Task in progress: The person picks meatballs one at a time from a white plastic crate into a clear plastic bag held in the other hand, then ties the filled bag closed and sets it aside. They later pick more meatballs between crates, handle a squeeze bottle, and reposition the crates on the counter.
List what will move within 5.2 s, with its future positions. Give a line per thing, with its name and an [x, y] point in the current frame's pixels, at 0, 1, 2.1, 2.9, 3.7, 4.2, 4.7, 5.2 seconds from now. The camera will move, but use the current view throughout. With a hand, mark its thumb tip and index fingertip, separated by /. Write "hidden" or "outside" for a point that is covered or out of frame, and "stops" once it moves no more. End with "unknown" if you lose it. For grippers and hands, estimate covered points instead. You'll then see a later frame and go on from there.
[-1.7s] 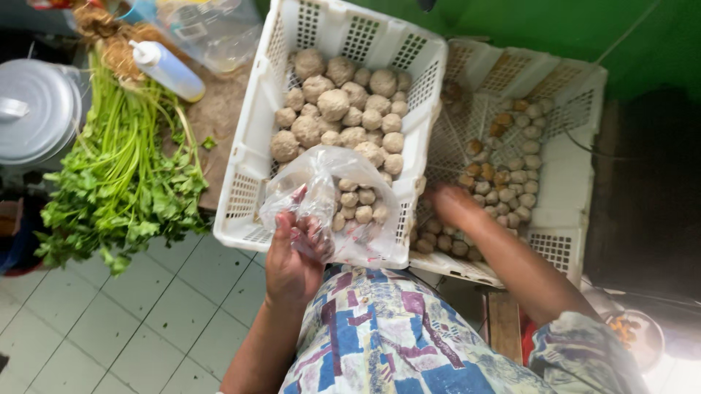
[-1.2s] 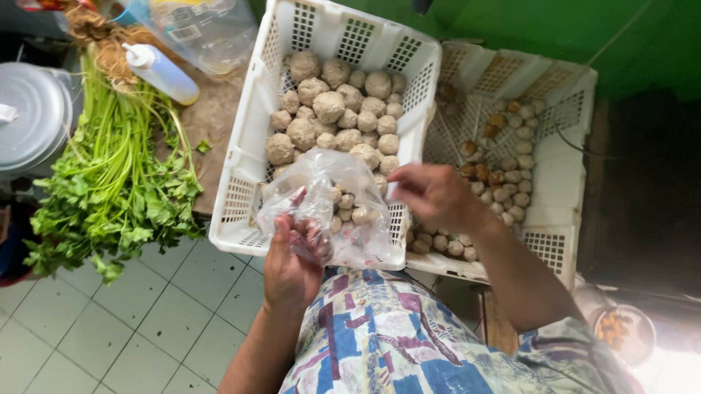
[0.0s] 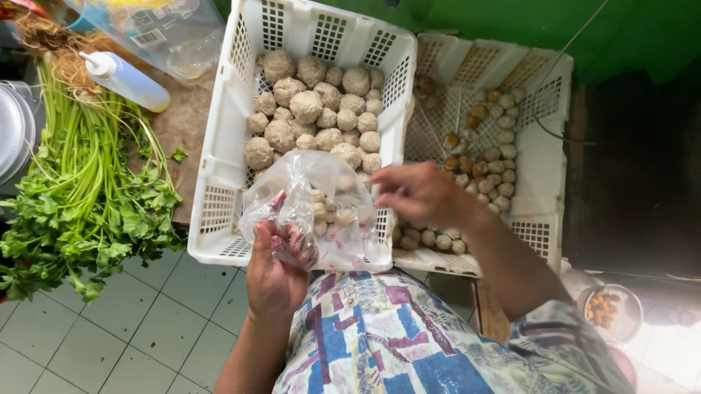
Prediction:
right hand: [402, 201]/[396, 187] [410, 203]/[413, 193] [378, 235]/[369, 210] [461, 199]/[456, 189] [422, 198]/[421, 188] [414, 219]/[409, 203] [414, 211]/[418, 213] [417, 220]/[409, 201]

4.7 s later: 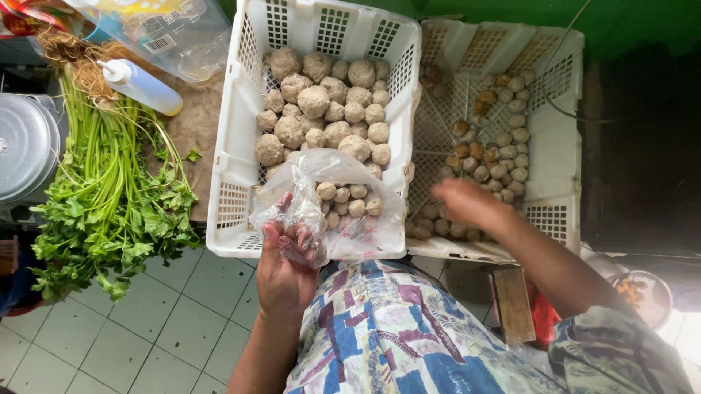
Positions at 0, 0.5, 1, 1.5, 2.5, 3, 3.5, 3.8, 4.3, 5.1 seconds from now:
clear plastic bag: [324, 206] [323, 203] [323, 202] [324, 200] [324, 206] [317, 202] [329, 183] [299, 199] [312, 273] outside
left hand: [263, 224]/[289, 194] [271, 220]/[296, 191] [271, 221]/[288, 192] [282, 217]/[306, 210] [285, 225]/[310, 215] [295, 192]/[305, 174] [265, 192]/[271, 209] [302, 235]/[309, 239] outside/[288, 322] outside/[262, 378]
right hand: [426, 200]/[431, 203] [430, 209]/[421, 191] [468, 170]/[468, 163] [441, 202]/[437, 182] [395, 206]/[392, 196] [402, 203]/[399, 177] [436, 150]/[442, 135] [370, 194]/[367, 163] [344, 278]/[330, 250] [350, 222]/[337, 195]

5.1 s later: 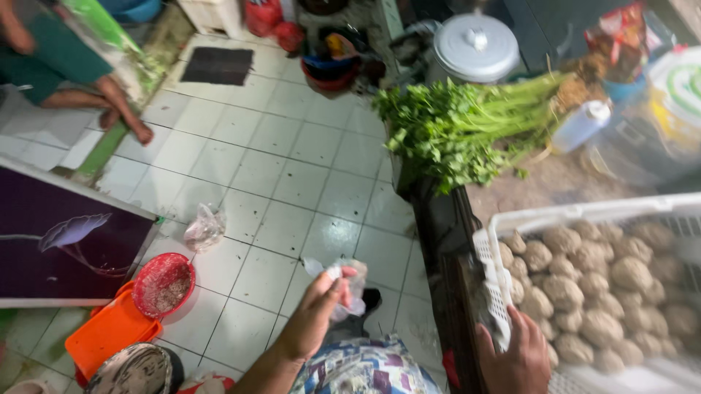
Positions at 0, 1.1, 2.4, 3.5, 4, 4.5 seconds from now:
clear plastic bag: [342, 289] [374, 294] [254, 216] [340, 145] [373, 126] [373, 129]
left hand: [339, 279]/[357, 275] [405, 295]/[420, 284] [277, 214]/[275, 227] [334, 128]/[335, 139] [369, 116]/[371, 125] [348, 216]/[349, 220]
right hand: [490, 327]/[519, 309] [414, 310]/[415, 290] [374, 301]/[382, 300] [377, 303]/[382, 308] unknown

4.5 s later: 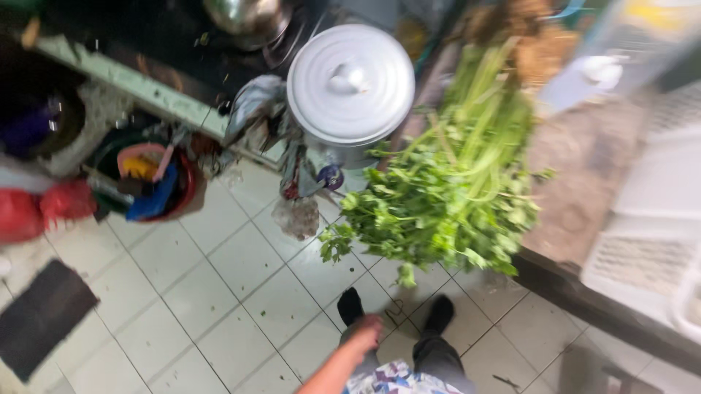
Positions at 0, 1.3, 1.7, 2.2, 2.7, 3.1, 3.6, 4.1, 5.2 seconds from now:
left hand: [384, 315]/[387, 314] [658, 288]/[647, 258] [644, 277]/[636, 259] [643, 274]/[636, 260] [647, 276]/[642, 263] [662, 279]/[654, 264] [679, 285]/[666, 265] outside [689, 267]/[686, 241]
right hand: [477, 383]/[482, 381] outside outside outside outside/[696, 316] outside/[676, 329] outside [631, 254]/[661, 231] [670, 225]/[685, 200]

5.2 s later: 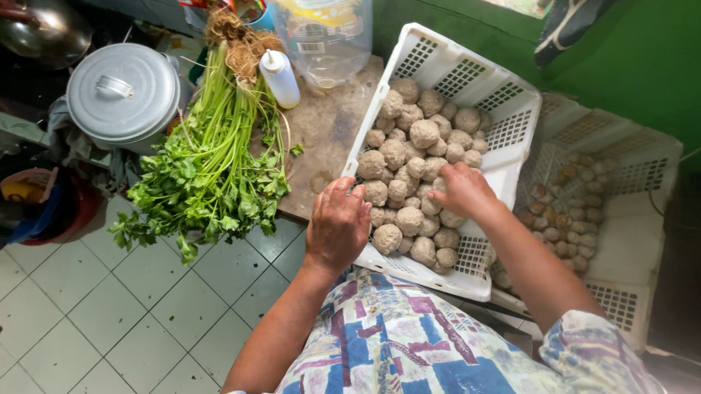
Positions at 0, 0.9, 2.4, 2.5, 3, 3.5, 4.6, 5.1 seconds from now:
plastic squeeze bottle: [279, 79] [279, 79] [365, 97] [368, 86] [351, 119] [393, 131] [369, 132] [315, 227]
left hand: [368, 206]/[361, 186] [332, 173]/[323, 153] [382, 107]/[383, 90] [386, 100]/[384, 86] [365, 144]/[360, 124] [401, 141]/[402, 130] [381, 152]/[356, 114] [355, 227]/[304, 206]
right hand: [430, 181]/[442, 160] [433, 186]/[441, 161] [457, 257]/[476, 246] [456, 257]/[475, 247] [452, 260]/[470, 249] [451, 262]/[469, 252] [449, 223]/[461, 204] [390, 167]/[400, 134]

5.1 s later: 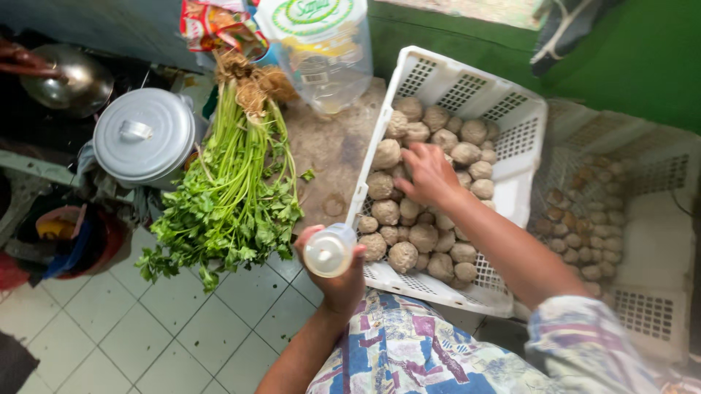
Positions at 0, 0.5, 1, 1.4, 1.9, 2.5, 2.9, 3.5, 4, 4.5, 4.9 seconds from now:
left hand: [369, 248]/[318, 230] [379, 247]/[321, 234] [372, 251]/[320, 238] [364, 257]/[305, 242] [363, 256]/[304, 241] [368, 248]/[316, 231] [374, 249]/[316, 233] [366, 255]/[308, 235] [367, 255]/[309, 234] [365, 254]/[312, 231] [367, 254]/[314, 230]
right hand: [400, 184]/[407, 151] [388, 176]/[387, 154] [389, 158]/[401, 118] [416, 228]/[411, 205] [415, 186]/[428, 158] [382, 201]/[372, 185] [377, 229]/[366, 222] [388, 204]/[389, 193] [382, 229]/[387, 201] [381, 253]/[365, 234] [403, 256]/[401, 254]

